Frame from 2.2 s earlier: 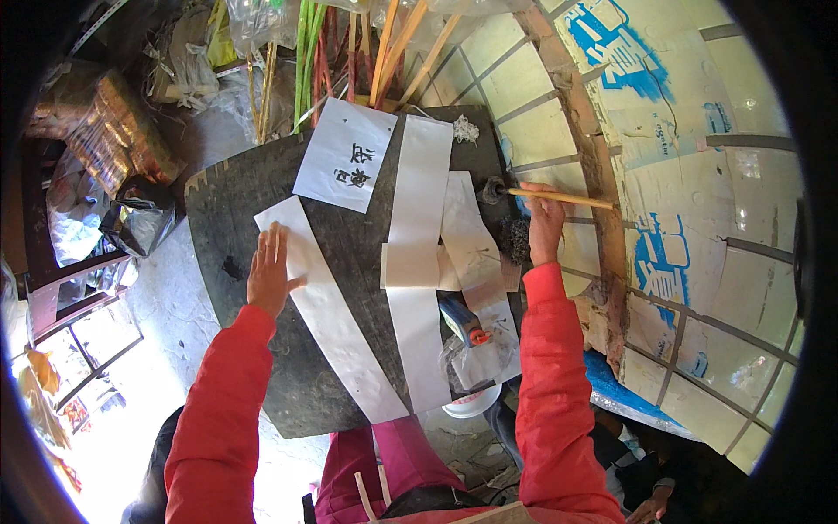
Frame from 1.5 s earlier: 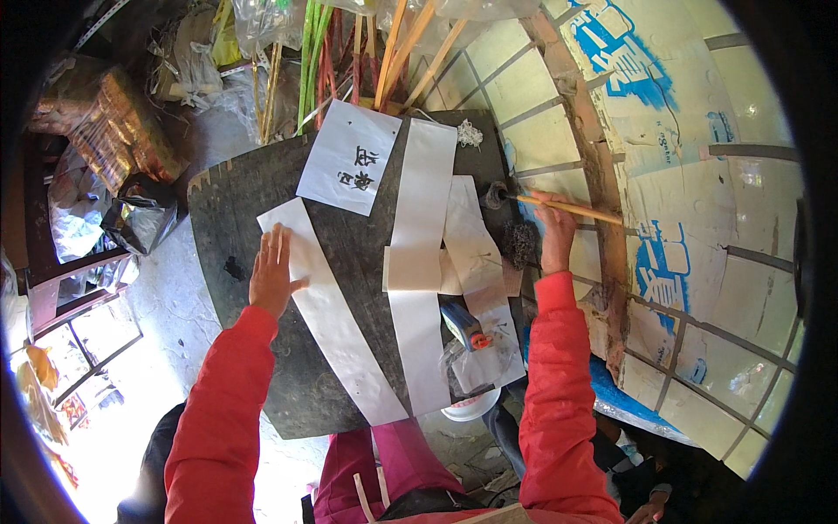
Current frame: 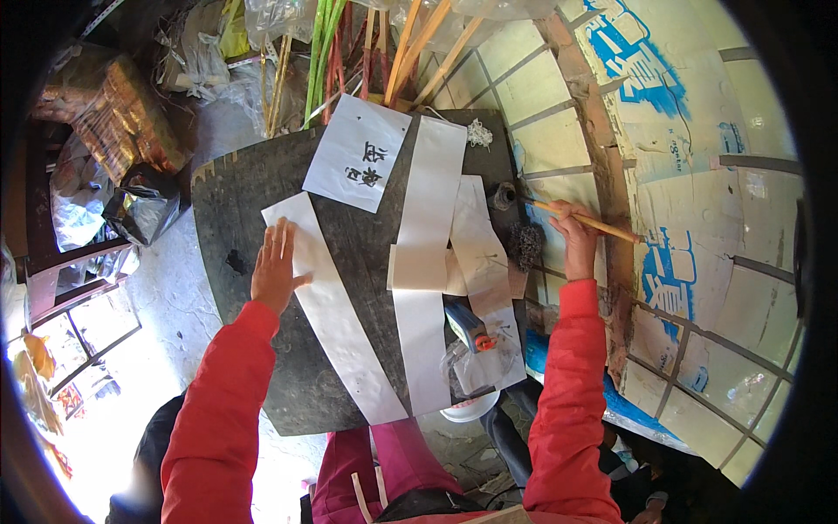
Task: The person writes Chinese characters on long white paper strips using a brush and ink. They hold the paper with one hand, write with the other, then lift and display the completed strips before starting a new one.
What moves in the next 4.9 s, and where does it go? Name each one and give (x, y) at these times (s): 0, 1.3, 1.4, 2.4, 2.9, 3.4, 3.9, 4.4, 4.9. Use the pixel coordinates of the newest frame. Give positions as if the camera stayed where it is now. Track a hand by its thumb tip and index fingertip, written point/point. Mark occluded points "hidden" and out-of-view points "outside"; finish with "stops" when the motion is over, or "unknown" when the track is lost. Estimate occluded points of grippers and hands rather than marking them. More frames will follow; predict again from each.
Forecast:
bamboo calligraphy brush with pink ribbon: (579, 219) (345, 226) (343, 225) (309, 242) (309, 237) (311, 247) (322, 223) (322, 251) (333, 210)
right hand: (562, 211)/(561, 215) (324, 225)/(332, 214) (320, 226)/(328, 214) (282, 244)/(281, 238) (285, 240)/(282, 233) (290, 251)/(285, 244) (294, 233)/(291, 224) (303, 267)/(302, 261) (304, 221)/(305, 217)

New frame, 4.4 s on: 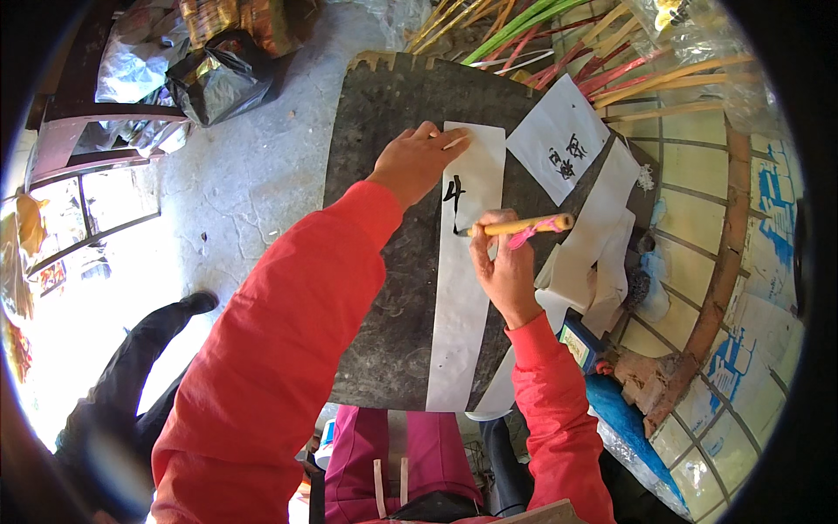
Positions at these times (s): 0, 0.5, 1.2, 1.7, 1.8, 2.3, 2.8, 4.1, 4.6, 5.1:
bamboo calligraphy brush with pink ribbon: (513, 227) (544, 190) (548, 204) (556, 218) (539, 228) (548, 230) (512, 297) (511, 316) (531, 312) (632, 348)
long white paper strip: (462, 263) (462, 263) (462, 263) (462, 263) (462, 263) (462, 263) (462, 263) (462, 263) (462, 263) (476, 231)
left hand: (423, 166)/(466, 141) (422, 169)/(463, 142) (420, 167)/(464, 141) (424, 167)/(462, 142) (424, 167)/(464, 141) (424, 167)/(463, 141) (423, 168)/(464, 142) (415, 166)/(462, 139) (417, 163)/(464, 137) (416, 108)/(463, 77)
right hand: (476, 232)/(483, 226) (501, 182)/(505, 179) (508, 196)/(516, 190) (516, 211)/(522, 205) (496, 221)/(501, 217) (507, 222)/(514, 215) (475, 281)/(482, 275) (478, 298)/(484, 293) (496, 292)/(504, 285) (611, 330)/(620, 322)

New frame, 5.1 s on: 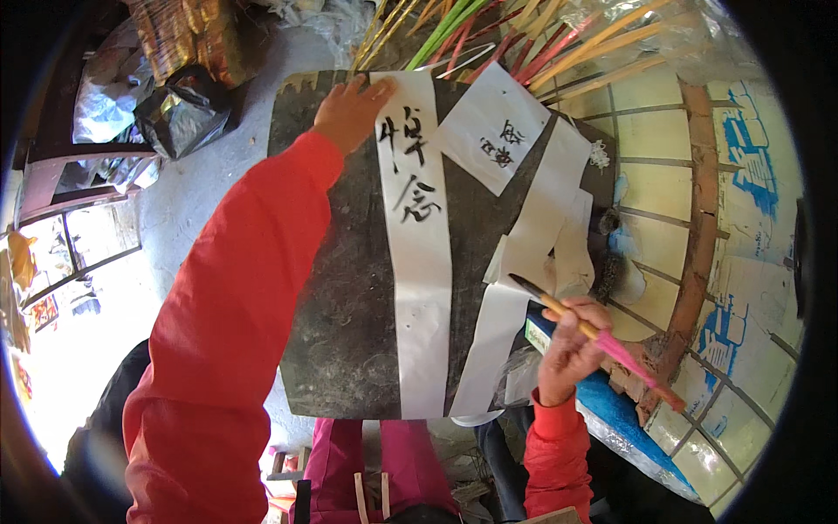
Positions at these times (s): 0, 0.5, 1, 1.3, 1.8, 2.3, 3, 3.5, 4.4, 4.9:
bamboo calligraphy brush with pink ribbon: (592, 334) (659, 317) (665, 257) (660, 252) (655, 256) (668, 254) (551, 181) (556, 198) (481, 257) (469, 254)
left hand: (349, 122)/(391, 84) (392, 282)/(391, 230) (382, 263)/(377, 209) unknown
right hand: (565, 316)/(574, 306) (641, 292)/(648, 286) (648, 242)/(648, 242) (642, 237)/(642, 238) (641, 240)/(637, 238) (666, 245)/(662, 239) (548, 165)/(539, 159) (550, 184)/(542, 178) (440, 242)/(444, 230) (431, 237)/(432, 225)

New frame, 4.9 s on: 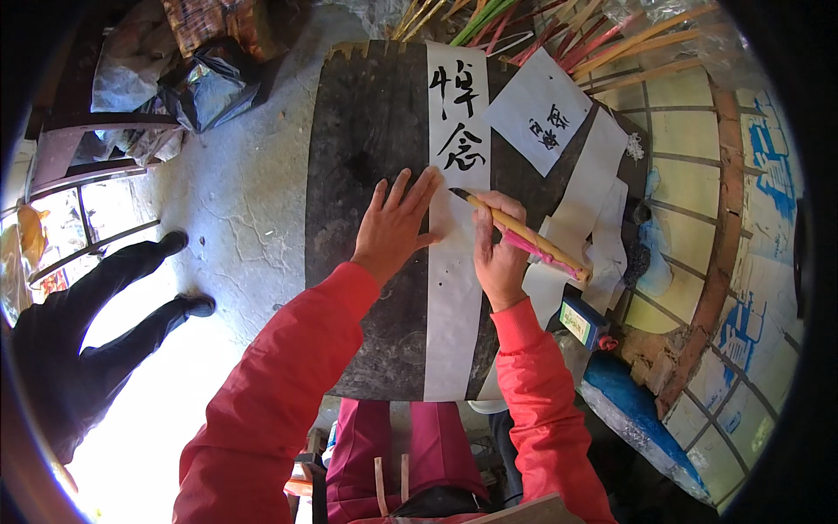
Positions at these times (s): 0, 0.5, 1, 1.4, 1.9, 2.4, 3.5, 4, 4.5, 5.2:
bamboo calligraphy brush with pink ribbon: (520, 229) (502, 236) (516, 246) (516, 252) (533, 242) (548, 239) (503, 311) (497, 326) (497, 328) (521, 320)
right hand: (482, 210)/(484, 198) (465, 222)/(470, 210) (475, 230)/(478, 220) (475, 236)/(477, 228) (492, 230)/(496, 219) (509, 226)/(510, 218) (473, 292)/(477, 285) (464, 308)/(471, 298) (471, 307)/(477, 299) (491, 297)/(499, 288)

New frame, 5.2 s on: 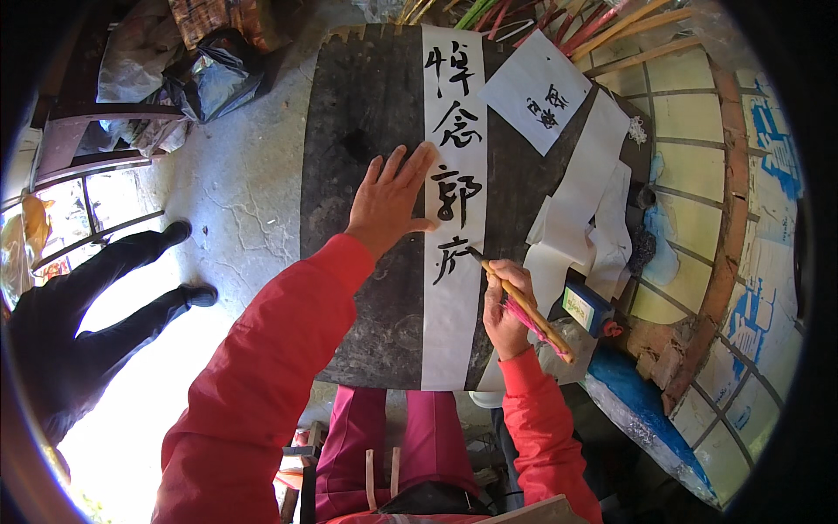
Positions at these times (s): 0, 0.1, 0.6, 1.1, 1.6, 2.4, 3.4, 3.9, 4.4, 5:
bamboo calligraphy brush with pink ribbon: (521, 303) (516, 300) (512, 313) (690, 304) (699, 243) (689, 234) (689, 229) (690, 230) (688, 226) (697, 232)
long white paper strip: (456, 181) (456, 181) (456, 181) (451, 154) (464, 148) stops
left hand: (431, 230)/(428, 153) (431, 229)/(429, 152) (431, 228)/(428, 151) (421, 163)/(420, 92) (413, 241)/(418, 191) (419, 310)/(436, 263) (420, 308)/(438, 263) (423, 308)/(440, 263) (428, 306)/(443, 263) (421, 305)/(440, 263)
right hand: (490, 278)/(498, 268) (487, 280)/(494, 272) (483, 294)/(489, 285) (678, 281)/(680, 275) (684, 224)/(684, 224) (676, 217)/(676, 214) (676, 217)/(678, 215) (679, 214)/(680, 217) (675, 212)/(674, 211) (686, 220)/(687, 216)

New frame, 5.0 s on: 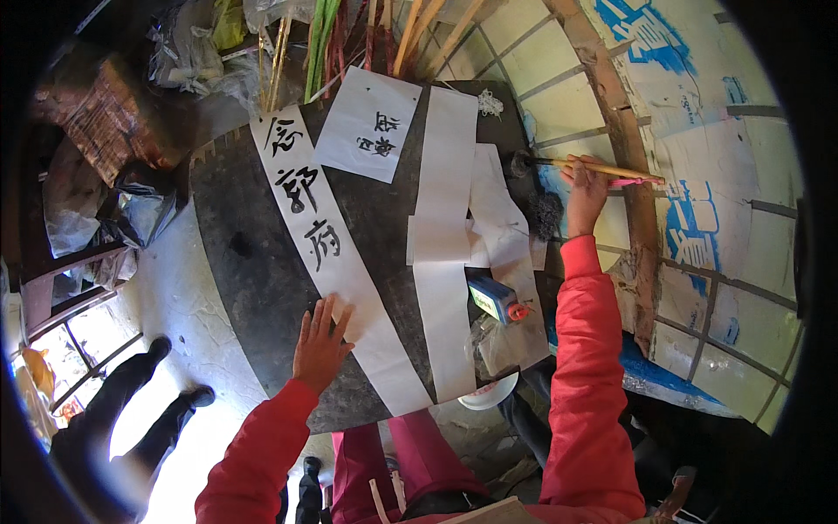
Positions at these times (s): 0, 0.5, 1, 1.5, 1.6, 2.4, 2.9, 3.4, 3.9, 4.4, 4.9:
bamboo calligraphy brush with pink ribbon: (596, 166) (583, 161) (590, 170) (585, 162) (587, 163) (640, 215) (555, 218) (525, 216) (524, 228) (513, 228) (495, 231)
right hand: (578, 161)/(579, 157) (561, 157)/(564, 154) (566, 162)/(569, 159) (563, 159)/(565, 153) (568, 157)/(568, 153) (642, 217)/(639, 198) (572, 226)/(561, 207) (545, 224)/(532, 205) (544, 234)/(531, 215) (534, 234)/(522, 215) (517, 236)/(505, 218)

